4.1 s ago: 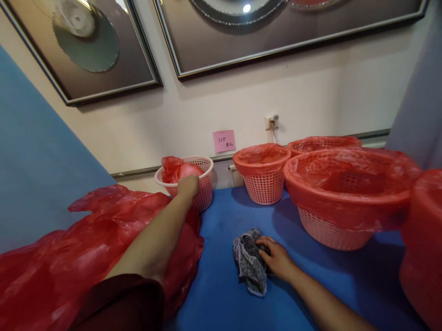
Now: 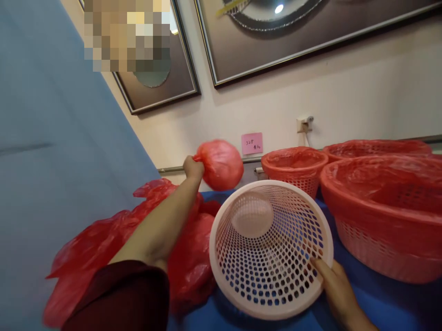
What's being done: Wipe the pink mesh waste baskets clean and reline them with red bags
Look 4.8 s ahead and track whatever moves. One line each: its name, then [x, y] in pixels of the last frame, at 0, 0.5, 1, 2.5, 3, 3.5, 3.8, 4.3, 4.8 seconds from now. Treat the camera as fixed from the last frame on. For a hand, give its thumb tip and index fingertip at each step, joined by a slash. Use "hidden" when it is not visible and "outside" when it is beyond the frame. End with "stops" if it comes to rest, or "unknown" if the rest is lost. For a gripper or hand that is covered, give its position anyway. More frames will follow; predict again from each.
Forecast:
pale pink mesh waste basket: hidden [262, 248] [265, 246] [208, 256] outside [290, 275] [278, 249] [274, 252] [275, 239]
gray cleaning cloth: hidden hidden hidden [287, 275] [327, 310] outside outside [311, 240] [316, 256]
small filled red plastic bag: [219, 165] [225, 178] [233, 193] stops

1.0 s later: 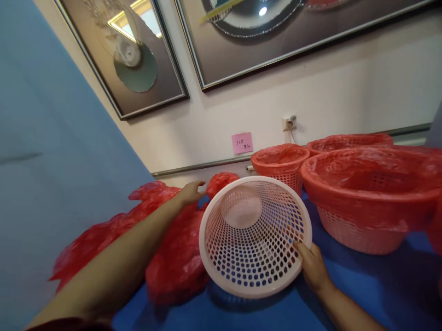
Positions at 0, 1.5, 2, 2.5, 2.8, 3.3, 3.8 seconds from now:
pale pink mesh waste basket: [255, 236] [197, 240] outside [273, 256] [265, 237] [258, 238] [262, 228]
gray cleaning cloth: hidden [272, 257] [306, 282] [346, 312] [343, 297] [288, 223] [294, 237]
left hand: [206, 191]/[207, 185] [175, 269]/[173, 235] outside unknown
right hand: [293, 240]/[285, 234] [274, 290]/[272, 258] unknown

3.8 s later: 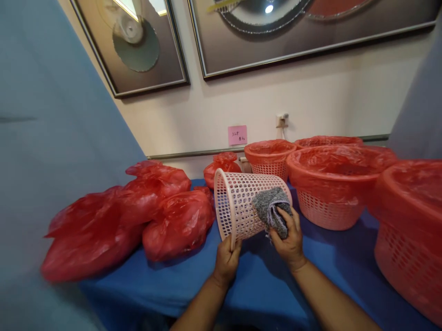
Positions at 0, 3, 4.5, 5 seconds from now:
pale pink mesh waste basket: [247, 204] [248, 194] [250, 198] [251, 199]
gray cleaning cloth: [273, 209] [274, 204] [268, 212] [285, 209]
left hand: [243, 239]/[246, 240] [241, 208]/[242, 209] [245, 230]/[246, 229] [243, 228]/[246, 228]
right hand: [274, 226]/[277, 209] [275, 222]/[281, 206] [267, 229]/[271, 212] [279, 215]/[286, 203]

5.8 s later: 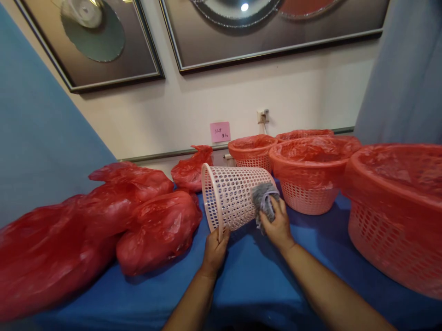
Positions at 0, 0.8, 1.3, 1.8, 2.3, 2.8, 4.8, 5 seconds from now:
pale pink mesh waste basket: [236, 197] [240, 195] [233, 199] [234, 194] [236, 193] [233, 196] [237, 199] [245, 193]
gray cleaning cloth: [265, 201] [245, 221] [269, 200] [245, 213] [245, 220] [262, 199] [267, 201] [225, 215]
left hand: [230, 228]/[234, 229] [239, 240]/[241, 237] [237, 231]/[237, 225] [237, 235]/[239, 230] [240, 237]/[242, 236] [249, 241]/[247, 229] [234, 236]/[235, 232] [233, 238]/[235, 236]
right hand: [263, 213]/[268, 197] [250, 239]/[246, 220] [267, 207]/[271, 195] [252, 229]/[251, 210] [249, 237]/[246, 219] [263, 214]/[265, 197] [263, 215]/[270, 199] [231, 238]/[226, 214]

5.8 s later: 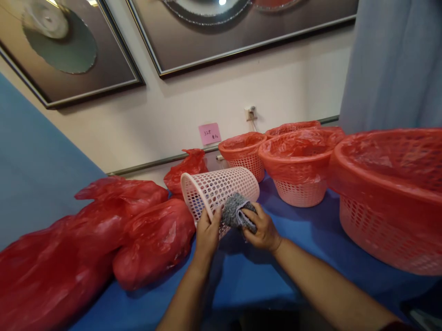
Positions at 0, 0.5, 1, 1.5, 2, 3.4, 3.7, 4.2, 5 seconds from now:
pale pink mesh waste basket: [220, 193] [226, 200] [224, 201] [236, 198] [230, 200] [228, 204] [236, 200] [225, 202] [223, 202]
gray cleaning cloth: [238, 211] [259, 198] [246, 205] [226, 233] [247, 206] [257, 202] [235, 229] [254, 207] [262, 203]
left hand: [221, 210]/[220, 202] [228, 237]/[230, 232] [227, 241]/[229, 235] [229, 245]/[231, 240] [232, 243]/[231, 236] [230, 245]/[233, 237] [232, 246]/[236, 240] [236, 236]/[228, 216] [233, 244]/[233, 234]
right hand: [246, 228]/[240, 211] [259, 207]/[262, 193] [248, 220]/[247, 203] [233, 256]/[223, 238] [248, 225]/[249, 206] [255, 216]/[260, 198] [244, 243]/[239, 224] [254, 219]/[255, 202] [260, 210]/[263, 196]

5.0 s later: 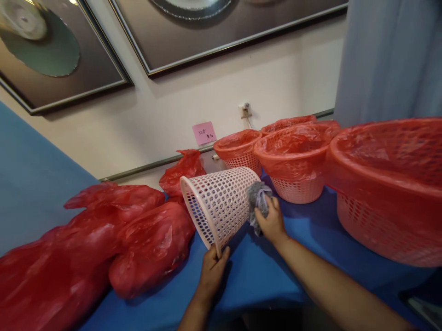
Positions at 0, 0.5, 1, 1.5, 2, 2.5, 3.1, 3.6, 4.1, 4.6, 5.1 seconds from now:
pale pink mesh waste basket: [220, 202] [219, 203] [222, 201] [218, 204] [225, 215] [229, 210] [232, 210] [229, 211] [228, 213] [228, 215] hidden
gray cleaning cloth: [259, 202] [260, 203] [232, 228] [235, 233] [260, 221] [228, 249] [226, 261] [234, 240] [282, 216] [258, 222] [226, 244]
left hand: [230, 245]/[231, 234] [224, 246]/[225, 237] [226, 249]/[230, 242] [227, 253]/[228, 228] [217, 265]/[231, 251] [226, 267]/[235, 256] [230, 274]/[234, 257] [237, 278]/[241, 265] unknown
right hand: [257, 210]/[259, 195] [257, 209]/[261, 197] [241, 242]/[237, 222] [243, 250]/[236, 230] [260, 248]/[257, 227] [240, 270]/[233, 244] [236, 287]/[226, 258] [244, 265]/[234, 235] [278, 221]/[281, 204] [260, 239]/[260, 217] [233, 266]/[226, 239]

